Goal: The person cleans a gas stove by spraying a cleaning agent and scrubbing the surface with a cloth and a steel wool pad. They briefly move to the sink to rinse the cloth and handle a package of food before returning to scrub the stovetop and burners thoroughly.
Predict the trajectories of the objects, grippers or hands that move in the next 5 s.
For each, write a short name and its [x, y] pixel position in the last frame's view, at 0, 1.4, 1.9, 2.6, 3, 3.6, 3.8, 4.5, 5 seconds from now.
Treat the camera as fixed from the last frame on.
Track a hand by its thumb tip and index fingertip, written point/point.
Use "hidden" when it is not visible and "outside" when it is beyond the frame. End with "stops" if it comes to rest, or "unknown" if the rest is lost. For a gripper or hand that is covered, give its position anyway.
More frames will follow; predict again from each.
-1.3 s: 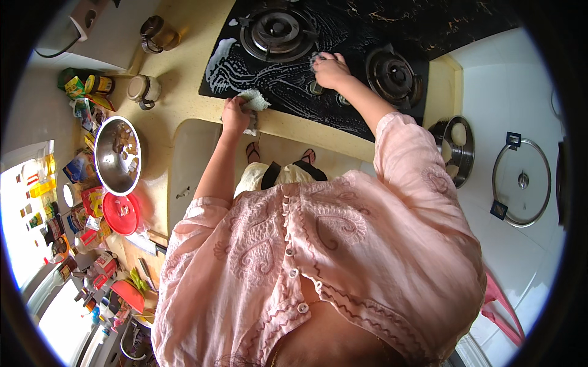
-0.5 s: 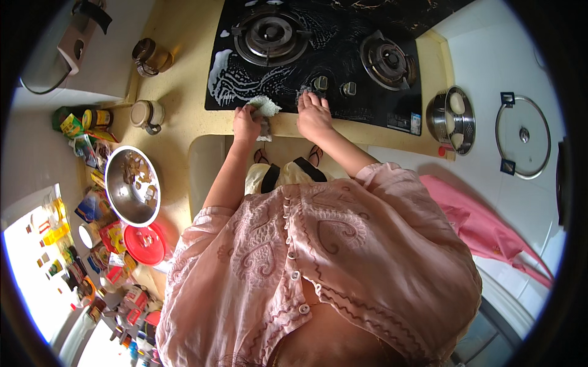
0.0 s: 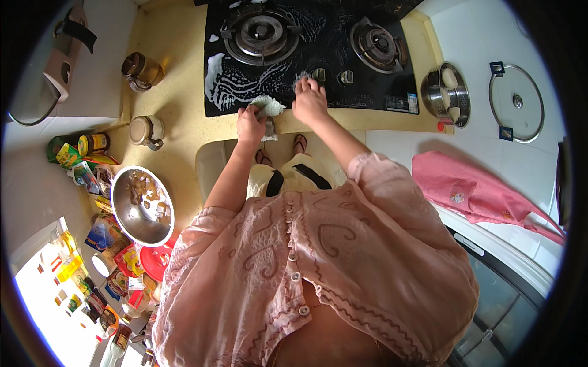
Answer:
pale green cloth: [267, 109] [224, 106] [233, 101] [233, 103] [233, 104] [232, 104] [230, 105] [246, 102] [252, 104]
steel wool pad: [302, 81] [215, 52] [220, 40] [230, 12] [242, 8] [244, 6] [254, 4] [305, 17] [284, 15]
left hand: [264, 119]/[257, 111] [220, 116]/[214, 110] [226, 109]/[223, 101] [228, 112]/[225, 103] [227, 114]/[223, 104] [225, 113]/[222, 104] [225, 114]/[221, 104] [241, 111]/[238, 103] [250, 115]/[246, 105]
right hand: [298, 101]/[302, 84] [217, 68]/[213, 59] [214, 60]/[218, 49] [217, 29]/[222, 25] [226, 23]/[228, 21] [242, 10]/[244, 12] [249, 2]/[256, 6] [309, 26]/[303, 19] [293, 28]/[283, 20]

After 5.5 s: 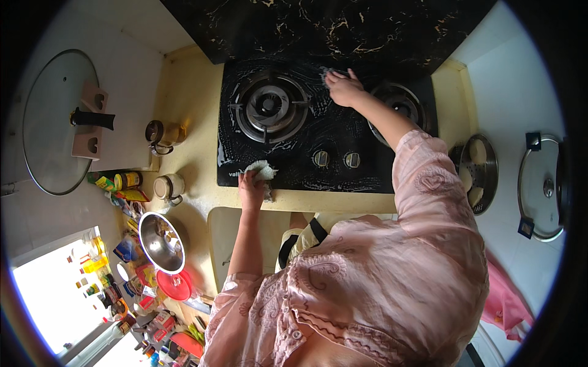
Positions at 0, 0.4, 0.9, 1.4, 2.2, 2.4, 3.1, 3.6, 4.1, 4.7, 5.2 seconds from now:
steel wool pad: [326, 73] [330, 82] [329, 75] [323, 73] [311, 64] [314, 95] [346, 85] [348, 84] [344, 76] [340, 81] [348, 63]
right hand: [333, 88]/[327, 77] [335, 96]/[330, 84] [334, 89]/[330, 79] [327, 87]/[324, 77] [315, 79]/[312, 68] [322, 112]/[315, 99] [346, 100]/[343, 87] [347, 100]/[345, 87] [345, 89]/[343, 78] [341, 96]/[338, 85] [343, 75]/[343, 65]

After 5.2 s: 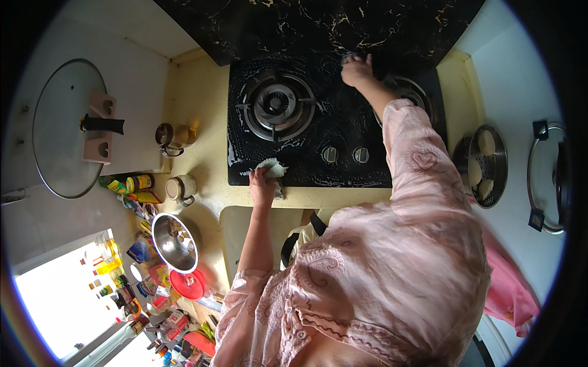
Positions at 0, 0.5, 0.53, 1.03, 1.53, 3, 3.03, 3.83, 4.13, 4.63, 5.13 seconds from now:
steel wool pad: [350, 58] [360, 59] [359, 60] [360, 60] [353, 60] [342, 67] [340, 62] [338, 75] [318, 64] [316, 58] [299, 61]
right hand: [346, 70]/[345, 60] [358, 71]/[356, 61] [357, 71]/[355, 61] [357, 70]/[356, 62] [353, 71]/[351, 62] [343, 81]/[339, 71] [340, 77]/[336, 68] [343, 87]/[339, 77] [321, 76]/[317, 68] [320, 67]/[317, 59] [300, 73]/[298, 65]

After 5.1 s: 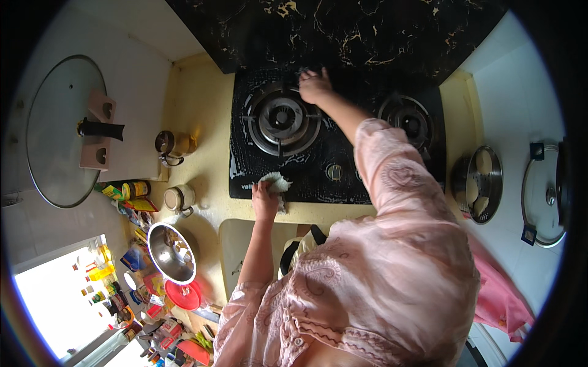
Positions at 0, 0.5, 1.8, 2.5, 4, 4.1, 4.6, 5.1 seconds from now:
pale green cloth: [275, 185] [273, 185] [270, 179] [274, 176] [303, 182] [301, 182] [296, 183] [295, 182]
steel wool pad: [304, 73] [357, 78] [328, 123] [356, 128] [371, 75] [356, 80] [387, 78] [413, 85]
left hand: [272, 194]/[267, 185] [271, 193]/[267, 184] [269, 188]/[264, 179] [274, 183]/[267, 176] [298, 190]/[297, 181] [298, 189]/[296, 180] [293, 190]/[291, 181] [293, 189]/[290, 180]
right hand: [305, 87]/[303, 78] [357, 88]/[355, 78] [335, 138]/[329, 125] [352, 143]/[354, 132] [367, 85]/[366, 78] [354, 94]/[353, 85] [389, 79]/[388, 81] [408, 87]/[408, 88]

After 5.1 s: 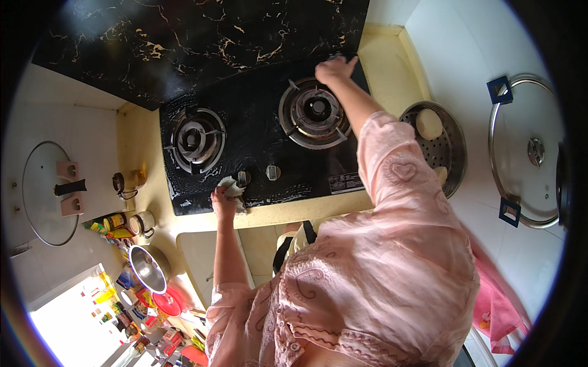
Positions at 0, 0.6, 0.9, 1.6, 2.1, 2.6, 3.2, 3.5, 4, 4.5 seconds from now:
pale green cloth: [231, 190] [231, 189] [229, 188] [233, 188] [237, 186] [240, 186] [243, 183] [243, 180] [229, 194] [235, 197]
steel wool pad: [332, 61] [352, 60] [316, 64] [273, 71] [272, 78] [237, 104] [239, 115] [250, 120] [219, 169] [202, 170]
left hand: [230, 196]/[225, 189] [229, 196]/[225, 189] [228, 195]/[224, 188] [232, 196]/[228, 189] [236, 195]/[230, 186] [237, 194]/[233, 185] [241, 191]/[236, 184] [241, 189]/[237, 181] [226, 202]/[224, 194] [232, 203]/[226, 194]
right hand: [323, 66]/[329, 66] [343, 67]/[346, 65] [313, 71]/[316, 69] [271, 82]/[272, 81] [267, 95]/[271, 89] [244, 117]/[243, 109] [251, 130]/[239, 119] [263, 131]/[252, 123] [230, 178]/[223, 169] [211, 180]/[207, 169]

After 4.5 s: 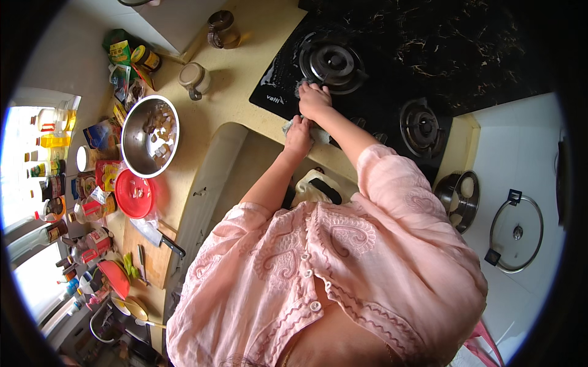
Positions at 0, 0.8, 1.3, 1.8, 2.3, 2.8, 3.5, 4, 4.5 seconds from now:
pale green cloth: [314, 133] [259, 119] [252, 106] [261, 111] [259, 110] [284, 115] [302, 126] [307, 127] [303, 125]
steel wool pad: [302, 88] [300, 108] [274, 70] [282, 67] [329, 104] [339, 127] [383, 162] [390, 144] [390, 138]
left hand: [306, 136]/[309, 124] [250, 126]/[251, 116] [240, 108]/[244, 100] [250, 112]/[254, 105] [249, 109]/[254, 102] [272, 112]/[279, 106] [291, 122]/[298, 117] [299, 126]/[304, 120] [293, 125]/[298, 120]
right hand: [305, 102]/[304, 91] [304, 122]/[297, 111] [274, 84]/[271, 74] [278, 83]/[278, 72] [322, 118]/[325, 105] [329, 141]/[334, 127] [373, 172]/[379, 162] [380, 157]/[385, 146] [389, 151]/[390, 138]

